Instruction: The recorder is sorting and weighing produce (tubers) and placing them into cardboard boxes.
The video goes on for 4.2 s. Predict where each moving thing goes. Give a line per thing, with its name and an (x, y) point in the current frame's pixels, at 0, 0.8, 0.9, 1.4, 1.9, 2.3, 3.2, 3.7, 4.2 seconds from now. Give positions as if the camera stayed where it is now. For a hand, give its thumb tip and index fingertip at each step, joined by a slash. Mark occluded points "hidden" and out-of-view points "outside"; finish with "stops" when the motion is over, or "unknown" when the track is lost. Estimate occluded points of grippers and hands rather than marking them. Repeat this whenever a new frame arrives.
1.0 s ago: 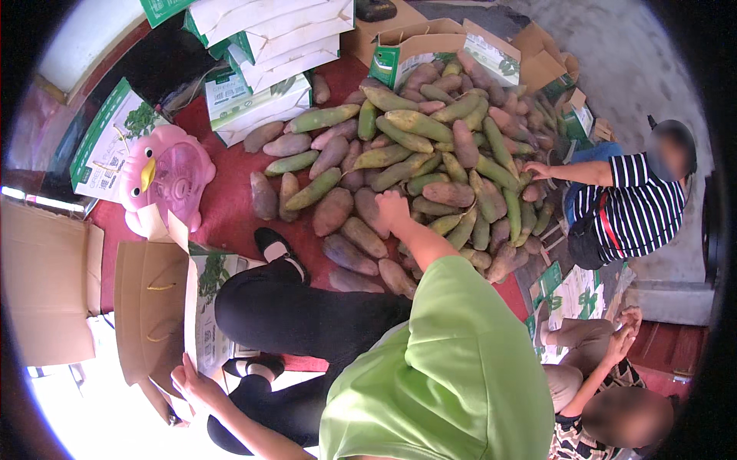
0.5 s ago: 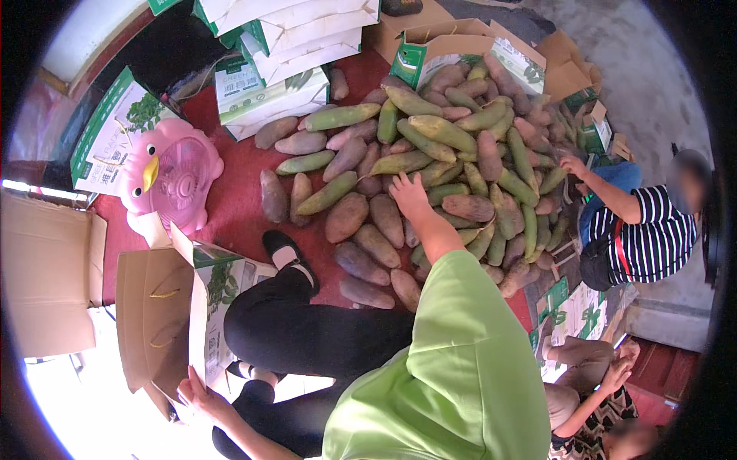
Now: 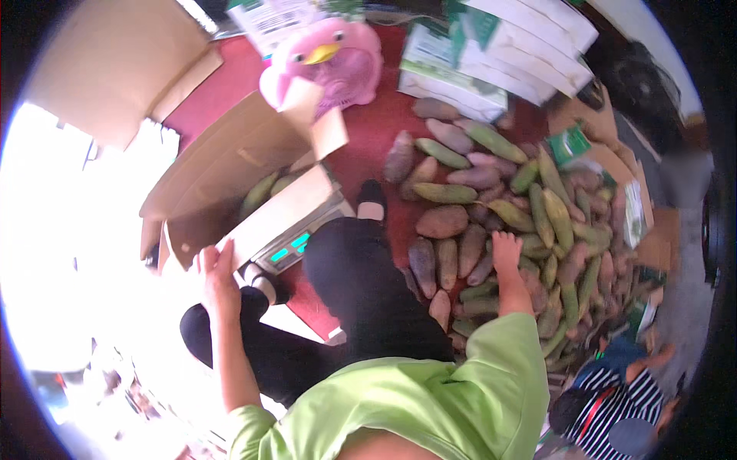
thick green radish: (529, 243) (355, 104) (229, 139) hidden hidden hidden hidden hidden hidden
yellow-green radish with thin root: (511, 215) (511, 215) (511, 215) (511, 215) (511, 215) (511, 215) (523, 224) (508, 196) (330, 103)
right hand: (497, 243)/(495, 236) (418, 124)/(462, 45) (280, 150)/(282, 65) (213, 213)/(209, 186) (456, 226)/(461, 222) (478, 212)/(480, 203) (498, 226)/(497, 219) (522, 194)/(534, 187) (347, 98)/(353, 56)

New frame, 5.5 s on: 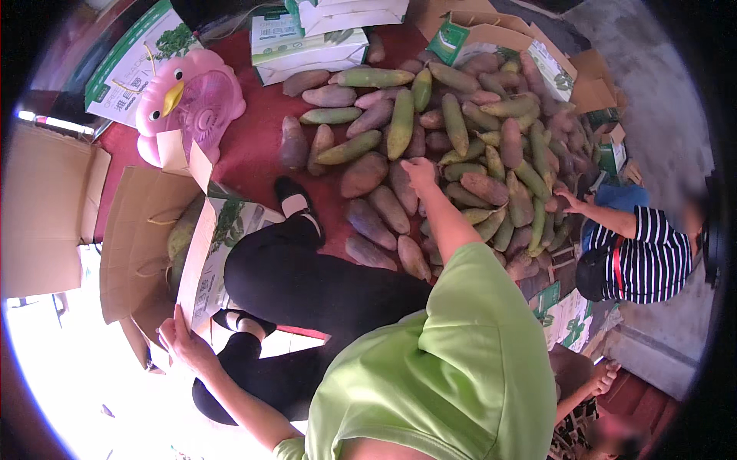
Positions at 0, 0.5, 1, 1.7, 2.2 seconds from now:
long light green radish: (401, 123) (405, 124) (388, 125) (124, 279) hidden
right hand: (401, 162)/(407, 160) (396, 134)/(405, 136) (396, 138)/(399, 136) (165, 253)/(138, 224) (254, 171)/(254, 151)

